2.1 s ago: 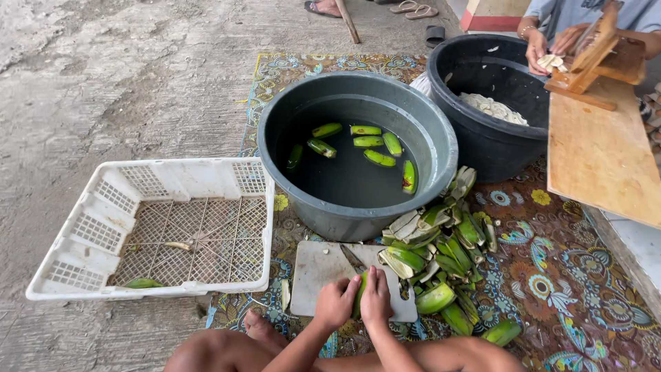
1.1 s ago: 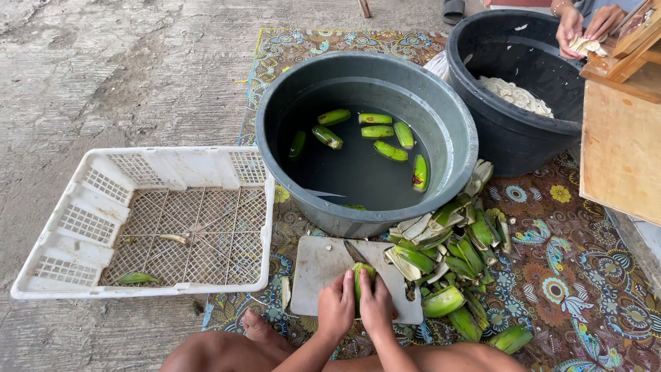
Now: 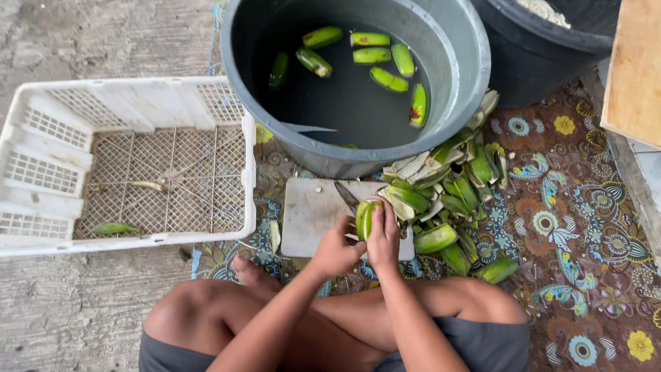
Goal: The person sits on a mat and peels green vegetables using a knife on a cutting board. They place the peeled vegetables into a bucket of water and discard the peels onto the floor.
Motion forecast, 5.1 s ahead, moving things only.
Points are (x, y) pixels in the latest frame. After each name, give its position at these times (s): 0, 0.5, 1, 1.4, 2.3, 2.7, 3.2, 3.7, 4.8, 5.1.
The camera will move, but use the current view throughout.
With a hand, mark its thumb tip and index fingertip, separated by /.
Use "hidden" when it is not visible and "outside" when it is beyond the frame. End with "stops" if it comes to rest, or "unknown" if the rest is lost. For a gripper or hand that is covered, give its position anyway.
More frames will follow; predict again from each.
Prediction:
green banana, peeled to white: (368, 219) (355, 227) (343, 245) (350, 235) (361, 225) (365, 224) (371, 224) (377, 229) (357, 227) (356, 220)
left hand: (364, 241)/(360, 225) (354, 248)/(353, 235) (342, 261)/(345, 239) (348, 237)/(347, 222) (361, 252)/(362, 242) (354, 246)/(356, 246) (358, 242)/(360, 239) (358, 235)/(363, 233) (344, 224)/(350, 207) (344, 224)/(345, 208)
right hand: (381, 204)/(373, 196) (366, 210)/(350, 213) (342, 227)/(335, 226) (360, 212)/(347, 213) (377, 203)/(360, 202) (386, 202)/(359, 198) (396, 205)/(367, 200) (407, 210)/(374, 205) (376, 208)/(356, 205) (374, 214)/(362, 214)

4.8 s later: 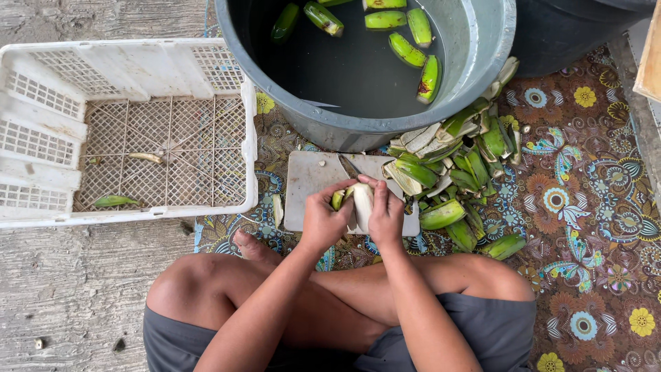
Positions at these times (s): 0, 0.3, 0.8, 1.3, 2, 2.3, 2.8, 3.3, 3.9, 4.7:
green banana, peeled to white: (362, 206) (361, 198) (365, 202) (379, 199) (390, 211) (386, 212) (386, 215) (389, 207) (354, 213) (418, 195)
left hand: (349, 202)/(355, 184) (349, 201)/(349, 186) (356, 202)/(348, 189) (368, 216)/(369, 222) (378, 232)/(369, 207) (383, 235)/(369, 200) (382, 233)/(369, 205) (375, 241)/(375, 200) (349, 217)/(357, 205) (355, 227)/(354, 223)
right hand: (383, 186)/(361, 182) (380, 192)/(367, 191) (389, 182)/(368, 191) (406, 185)/(383, 191) (407, 187)/(381, 188) (404, 192)/(381, 195) (402, 189)/(380, 198) (402, 185)/(387, 195) (361, 197)/(359, 211) (453, 178)/(416, 181)

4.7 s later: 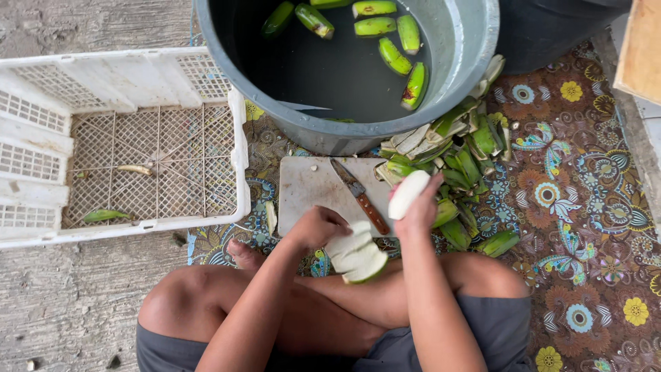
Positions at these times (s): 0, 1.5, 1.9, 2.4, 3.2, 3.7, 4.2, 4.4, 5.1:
green banana, peeled to white: (408, 194) outside hidden hidden hidden hidden hidden hidden hidden
green banana peel: (356, 254) hidden hidden hidden (500, 142) stops
thick green banana: hidden (336, 125) (336, 125) (337, 131) outside (343, 169) (332, 196) (338, 188) (325, 187)
green banana with dark red spot: (414, 86) (414, 86) (413, 100) (370, 81) (336, 49) stops
left hand: (348, 228)/(347, 225) (311, 67)/(310, 67) (340, 121)/(337, 120) (345, 146)/(348, 139) (335, 11)/outside (344, 174)/(330, 138) (333, 192)/(336, 180) (338, 187)/(335, 171) (325, 179)/(317, 164)
right hand: (443, 177)/(406, 180) outside (389, 103)/(406, 92) (380, 97)/(379, 78) outside (352, 165)/(355, 137) (331, 234)/(336, 226) (350, 205)/(366, 172) (326, 220)/(337, 204)

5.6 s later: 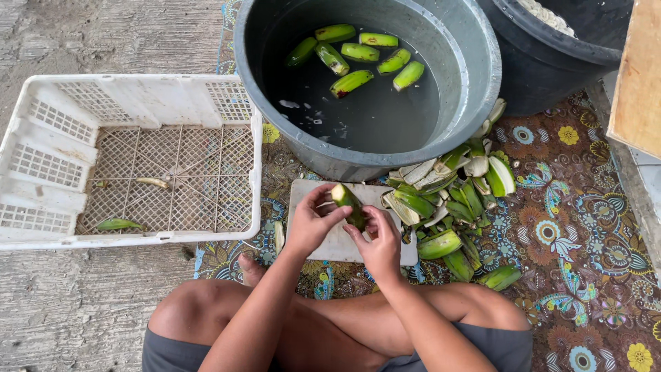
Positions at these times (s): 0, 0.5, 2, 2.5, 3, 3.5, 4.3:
thick green banana: (349, 207) (347, 206) (322, 213) (323, 213) (324, 233) (328, 216) (324, 211)
left hand: (349, 211)/(336, 185) (347, 214)/(339, 188) (319, 218)/(316, 202) (322, 220)/(317, 203) (321, 231)/(313, 226) (326, 220)/(317, 202) (322, 215)/(315, 197)
right hand: (346, 227)/(364, 208) (344, 228)/(362, 211) (372, 251)/(373, 251) (371, 249)/(370, 250) (370, 245)/(369, 247) (370, 244)/(366, 247) (365, 249)/(366, 249)

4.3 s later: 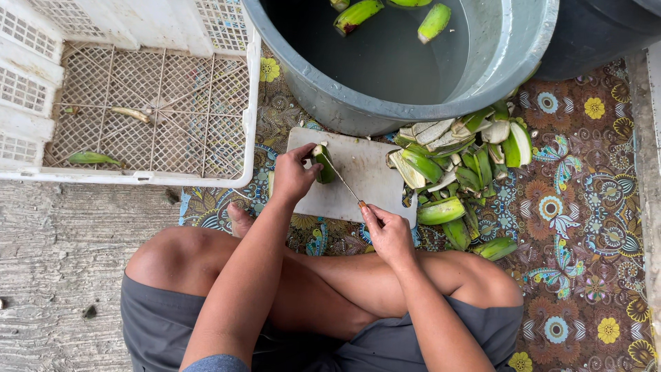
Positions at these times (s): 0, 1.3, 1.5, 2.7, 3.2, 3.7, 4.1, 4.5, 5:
thick green banana: (323, 163) (336, 185) (333, 173) (322, 169) (327, 169) (314, 160) (320, 155) stops
wooden-handled knife: (353, 193) (366, 187) (364, 186) (364, 189) (363, 189) (365, 185) (362, 188) (356, 191) (355, 190)
left hand: (320, 167)/(315, 146) (340, 183)/(326, 170) (335, 178)/(326, 157) (322, 178)/(309, 156) (320, 188)/(318, 158) (326, 163)/(321, 150) (322, 165)/(317, 142) stops

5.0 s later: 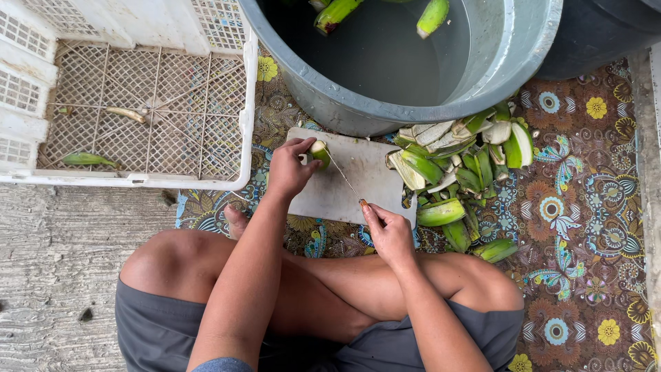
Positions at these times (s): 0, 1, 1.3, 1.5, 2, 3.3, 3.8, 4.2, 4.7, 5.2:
wooden-handled knife: (354, 191) (352, 198) (346, 204) (360, 205) (352, 192) (349, 202) (360, 194) (351, 190) stops
right hand: (364, 205)/(364, 206) (367, 213)/(364, 216) (363, 220)/(360, 227) (366, 214)/(364, 218) (364, 205)/(362, 205) (362, 215)/(356, 226) (368, 207)/(363, 209) (361, 205)/(357, 204) (360, 205)/(357, 206) (363, 210)/(358, 213)

